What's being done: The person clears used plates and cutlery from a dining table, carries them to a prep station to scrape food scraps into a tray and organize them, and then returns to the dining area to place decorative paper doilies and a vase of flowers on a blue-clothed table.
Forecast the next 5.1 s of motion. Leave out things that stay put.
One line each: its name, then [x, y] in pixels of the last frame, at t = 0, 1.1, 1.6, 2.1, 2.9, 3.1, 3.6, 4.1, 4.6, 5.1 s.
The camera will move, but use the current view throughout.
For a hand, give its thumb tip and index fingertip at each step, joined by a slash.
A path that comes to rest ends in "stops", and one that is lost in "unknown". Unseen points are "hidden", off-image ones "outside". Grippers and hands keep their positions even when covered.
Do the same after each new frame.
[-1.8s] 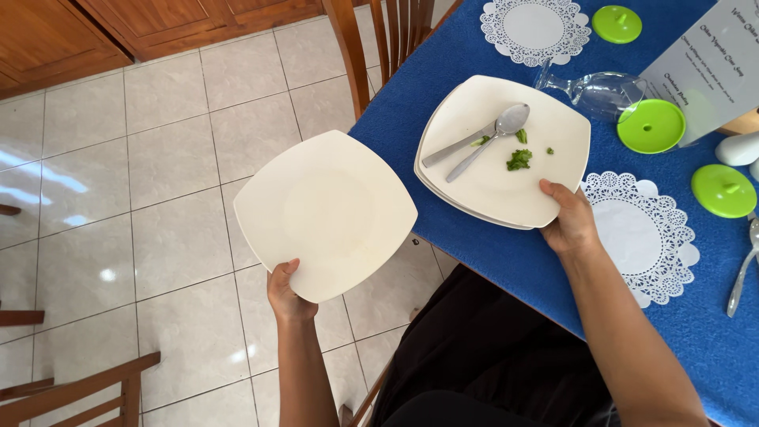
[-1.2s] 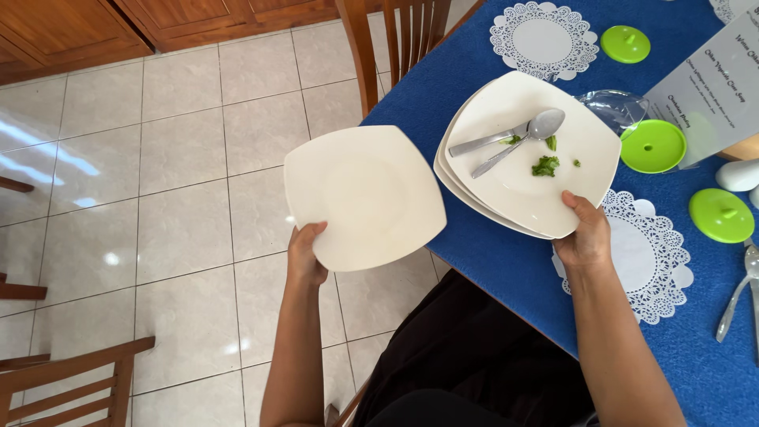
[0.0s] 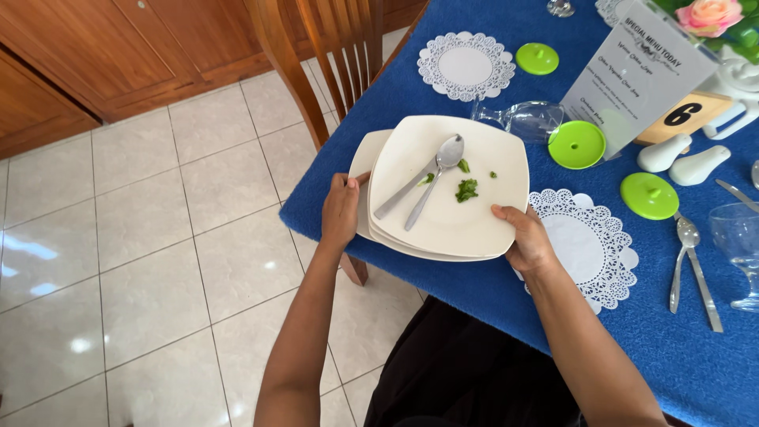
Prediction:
empty white square plate: [391, 199] [421, 207] [415, 209] [407, 208] hidden hidden hidden hidden hidden hidden
stack of white square plates: [449, 186] [433, 194] [422, 196] [412, 196] [405, 191] [399, 186] [391, 199] [390, 189] [393, 186] [392, 205]
left hand: [351, 177]/[367, 176] [365, 191]/[360, 190] [357, 192]/[351, 190] [347, 191]/[342, 186] [340, 193]/[336, 177] [333, 186]/[326, 169] [325, 202]/[325, 183] [324, 196]/[325, 180] [329, 201]/[326, 175] [341, 209]/[335, 198]
right hand: [497, 206]/[493, 193] [478, 201]/[485, 188] [469, 202]/[470, 189] [460, 201]/[463, 190] [471, 186]/[461, 207] [477, 177]/[459, 207] [454, 188]/[454, 212] [453, 178]/[455, 209] [459, 172]/[456, 198] [451, 188]/[449, 209]

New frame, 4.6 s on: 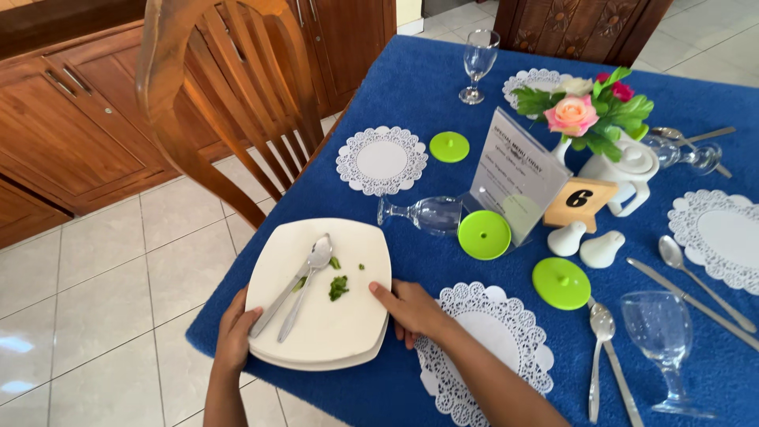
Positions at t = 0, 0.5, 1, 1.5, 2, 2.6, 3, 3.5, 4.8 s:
stack of white square plates: [319, 292] [330, 301] [342, 298] [341, 303] [405, 319] [652, 422] outside outside hidden
left hand: [259, 310]/[259, 282] [283, 307]/[280, 293] [303, 282]/[292, 289] [302, 286]/[293, 291] [358, 292]/[345, 296] [596, 373]/[559, 350] outside outside unknown
right hand: [372, 281]/[381, 299] [376, 288]/[383, 303] [381, 288]/[384, 294] [381, 296]/[390, 296] [452, 323]/[457, 326] outside outside outside unknown

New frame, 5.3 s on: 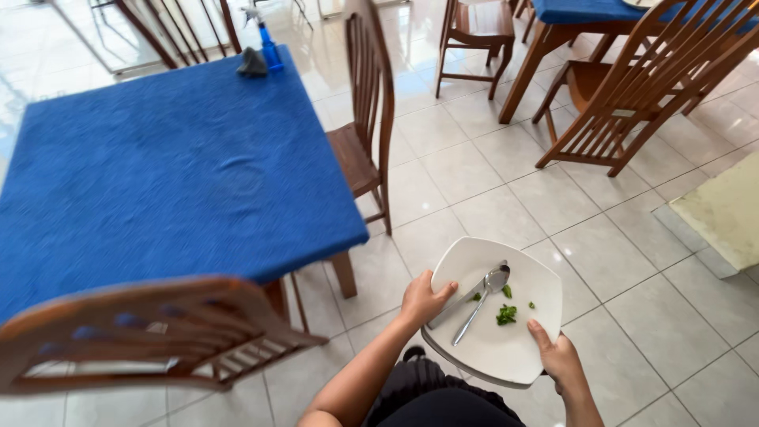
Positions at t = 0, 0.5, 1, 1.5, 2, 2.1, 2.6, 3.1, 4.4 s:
stack of white square plates: [493, 311] [488, 295] [434, 143] outside outside outside outside outside outside
left hand: [456, 287]/[438, 285] [447, 275]/[431, 272] [404, 148]/[390, 153] [367, 16]/[356, 32] outside/[313, 2] outside outside outside outside
right hand: [531, 323]/[532, 330] [525, 310]/[526, 320] [475, 162]/[477, 173] [427, 0]/[431, 15] outside outside outside outside outside

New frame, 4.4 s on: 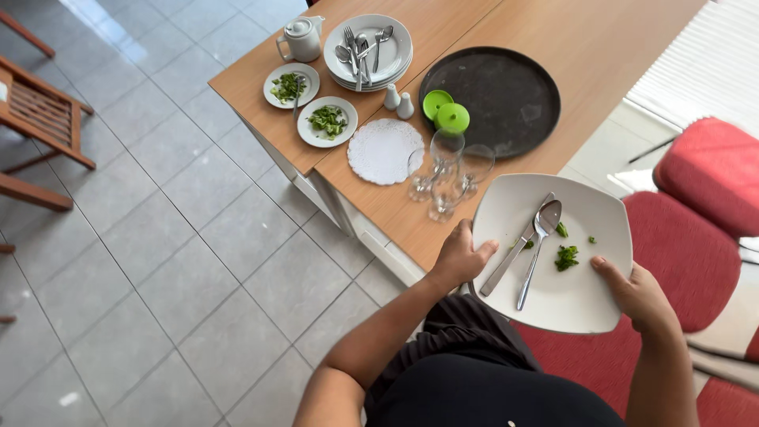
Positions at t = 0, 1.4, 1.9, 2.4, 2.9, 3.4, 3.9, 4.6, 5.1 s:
stack of white square plates: [551, 253] [565, 82] [560, 85] [583, 82] [584, 70] [456, 37] stops
metal spoon and knife: [525, 249] [525, 249] [525, 249] [525, 249] [525, 249] [528, 102] [515, 54] [381, 50] [367, 34]
left hand: [496, 247]/[476, 234] [478, 171]/[462, 163] [492, 154]/[478, 149] [516, 160]/[504, 156] [511, 164]/[500, 162] [496, 163]/[475, 140] [465, 182]/[459, 168] [417, 215]/[415, 206] [425, 225]/[424, 216]
right hand: [598, 264]/[594, 269] [556, 156]/[557, 164] [567, 161]/[570, 168] [595, 180]/[595, 192] [594, 171]/[597, 182] [512, 140]/[539, 132] [515, 121]/[521, 103] [388, 135]/[389, 116] [438, 126]/[438, 116]

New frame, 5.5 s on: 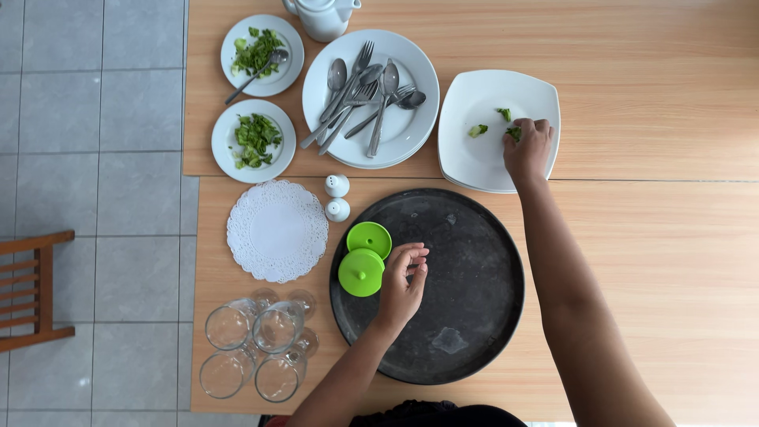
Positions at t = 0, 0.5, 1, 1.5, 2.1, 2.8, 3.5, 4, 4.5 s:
green vegetable scraps: [512, 132] [517, 132] [526, 132] [288, 140] [205, 191] stops
tiny green vegetable bit: [701, 190] [701, 190] [701, 190] [701, 190] [506, 138] [340, 196] hidden hidden hidden
left hand: [423, 262]/[426, 254] [443, 269]/[448, 260] [440, 270]/[445, 261] [427, 267]/[427, 257] [419, 269]/[422, 263] [401, 251]/[392, 240] [303, 199]/[291, 190] [314, 202]/[301, 192] [202, 218]/[197, 213]
right hand: [508, 137]/[519, 123] [501, 139]/[524, 122] [529, 126]/[529, 123] [303, 156]/[296, 127] [513, 145]/[519, 137] [379, 168]/[384, 164] [372, 128]/[370, 119] [429, 201]/[439, 164] [338, 183]/[341, 174]

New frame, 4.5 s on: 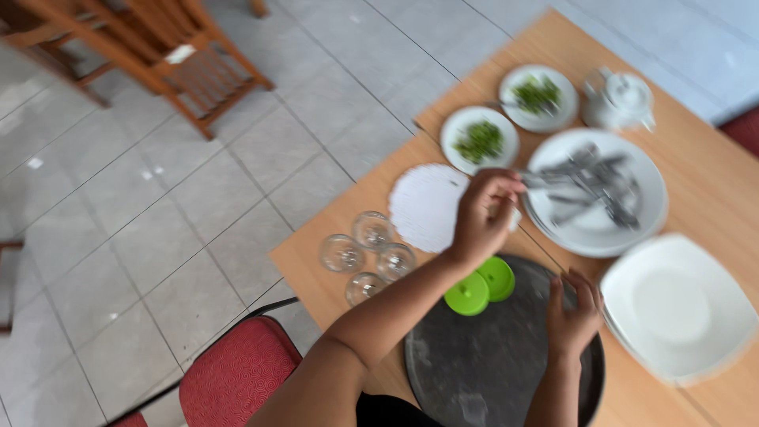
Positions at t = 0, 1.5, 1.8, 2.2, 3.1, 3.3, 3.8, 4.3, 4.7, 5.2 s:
left hand: [512, 193]/[519, 189] [295, 72]/[295, 68] [257, 30]/[259, 32] [270, 25]/[272, 28] [139, 67]/[142, 63] [94, 125]/[96, 120] [24, 139]/[28, 135] [44, 74]/[46, 73] [71, 14]/[73, 11] outside
right hand: [557, 279]/[566, 278] outside outside outside [193, 45]/[196, 25] [113, 75]/[109, 53] [34, 105]/[38, 80] [76, 65]/[88, 47] outside outside

